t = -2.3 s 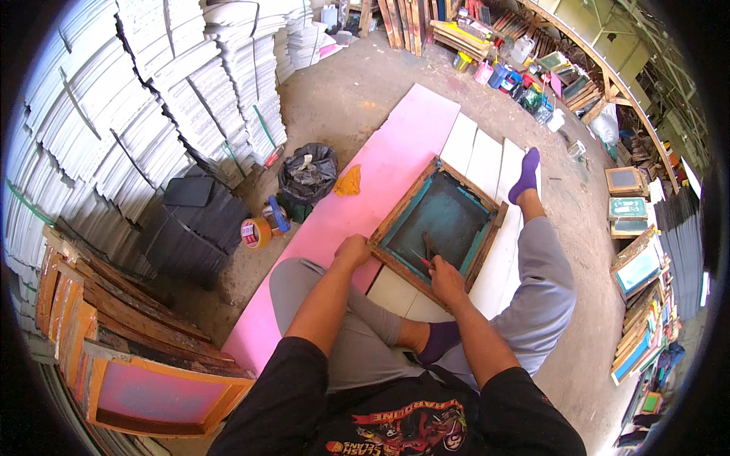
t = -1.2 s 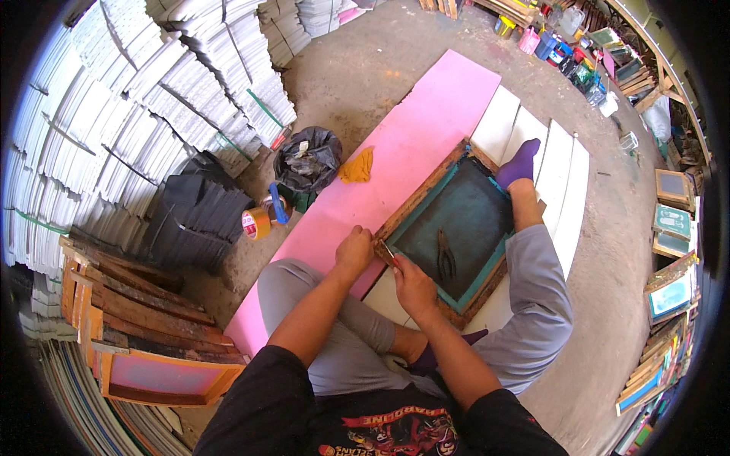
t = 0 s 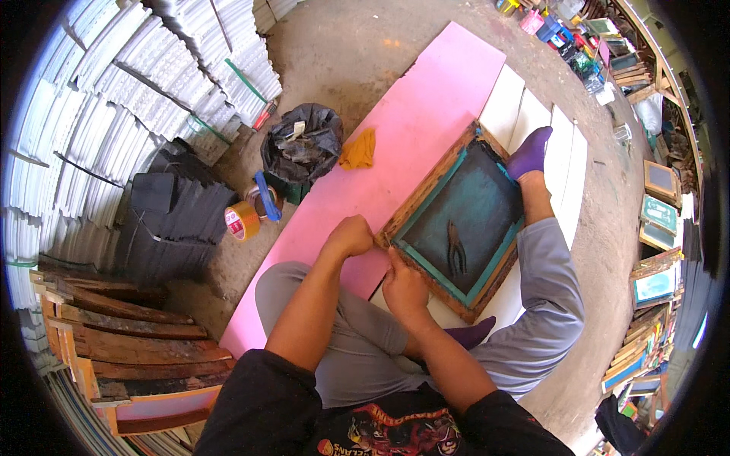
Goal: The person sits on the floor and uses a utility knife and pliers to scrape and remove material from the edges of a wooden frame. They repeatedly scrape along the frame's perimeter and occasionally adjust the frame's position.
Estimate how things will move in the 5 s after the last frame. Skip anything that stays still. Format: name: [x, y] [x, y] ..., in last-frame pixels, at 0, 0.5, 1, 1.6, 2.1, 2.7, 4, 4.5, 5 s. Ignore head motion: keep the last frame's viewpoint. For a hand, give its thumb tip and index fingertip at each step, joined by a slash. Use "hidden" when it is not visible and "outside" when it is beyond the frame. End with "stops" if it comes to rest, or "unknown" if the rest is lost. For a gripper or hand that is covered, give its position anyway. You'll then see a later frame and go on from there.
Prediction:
right hand: [391, 271]/[392, 247] [391, 271]/[392, 254] [397, 266]/[407, 256] [397, 262]/[393, 250] [397, 262]/[393, 252] [403, 251]/[401, 237] [402, 253]/[390, 245] [402, 260]/[400, 247] [396, 256]/[393, 242]

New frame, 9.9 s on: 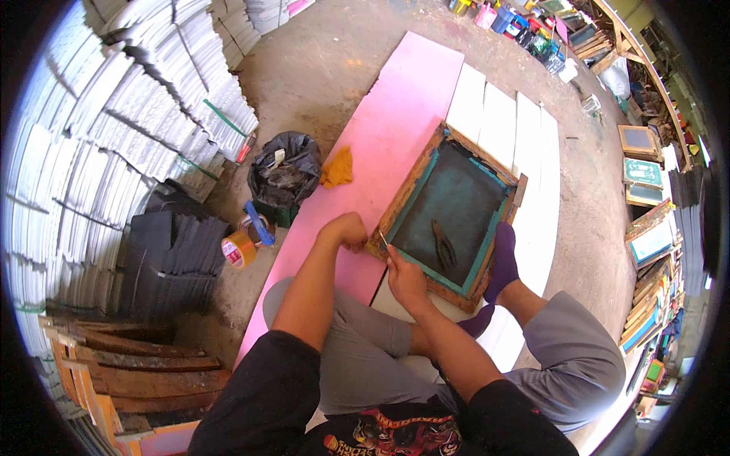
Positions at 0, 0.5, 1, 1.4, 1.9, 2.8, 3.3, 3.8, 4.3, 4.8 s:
red-handled utility knife: [388, 245] [387, 254] [386, 251] [402, 249] [395, 245] [394, 245] [398, 247] [401, 235] stops
left hand: [360, 245]/[358, 246] [359, 250]/[358, 250] [357, 248]/[355, 249] [363, 242]/[363, 244] [366, 245]/[362, 246] [362, 245]/[362, 247] [361, 243]/[362, 245] [369, 238]/[376, 236] [371, 239]/[371, 240] [369, 241]/[369, 240]
right hand: [389, 260]/[390, 247] [386, 269]/[389, 253] [387, 263]/[389, 247] [404, 261]/[404, 247] [399, 260]/[399, 248] [396, 263]/[399, 247] [402, 255]/[400, 244] [406, 250]/[406, 238] [405, 248]/[404, 238] [399, 255]/[400, 245]

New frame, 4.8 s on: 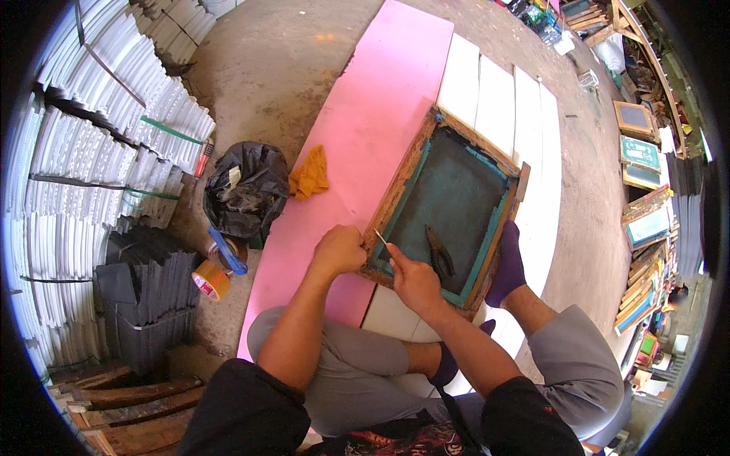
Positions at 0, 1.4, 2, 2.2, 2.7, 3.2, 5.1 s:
red-handled utility knife: [387, 244] [389, 240] [396, 247] [394, 234] [393, 236] [390, 234] [397, 227]
left hand: [356, 252]/[356, 250] [354, 249]/[357, 247] [362, 244]/[359, 244] [368, 242]/[360, 241] [379, 249]/[362, 244] [371, 250]/[361, 245] [377, 247]/[367, 238]
right hand: [391, 266]/[391, 253] [397, 262]/[392, 242] [403, 252]/[397, 241] [402, 253]/[398, 234] [399, 255]/[398, 236] [399, 257]/[394, 238] [405, 249]/[402, 231]

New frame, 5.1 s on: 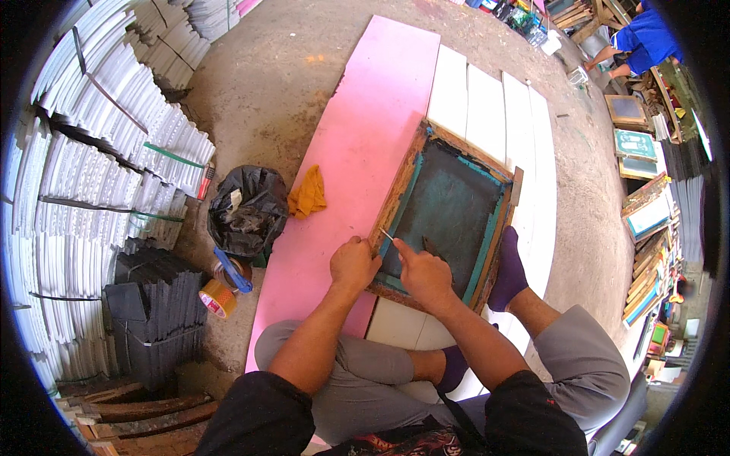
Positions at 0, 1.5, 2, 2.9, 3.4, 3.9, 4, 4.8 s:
right hand: [403, 260]/[399, 243] [403, 249]/[396, 240] [406, 247]/[402, 232] [405, 250]/[400, 232] [403, 243]/[398, 227] [402, 238]/[397, 227] [404, 239]/[402, 222] [398, 252]/[393, 237]

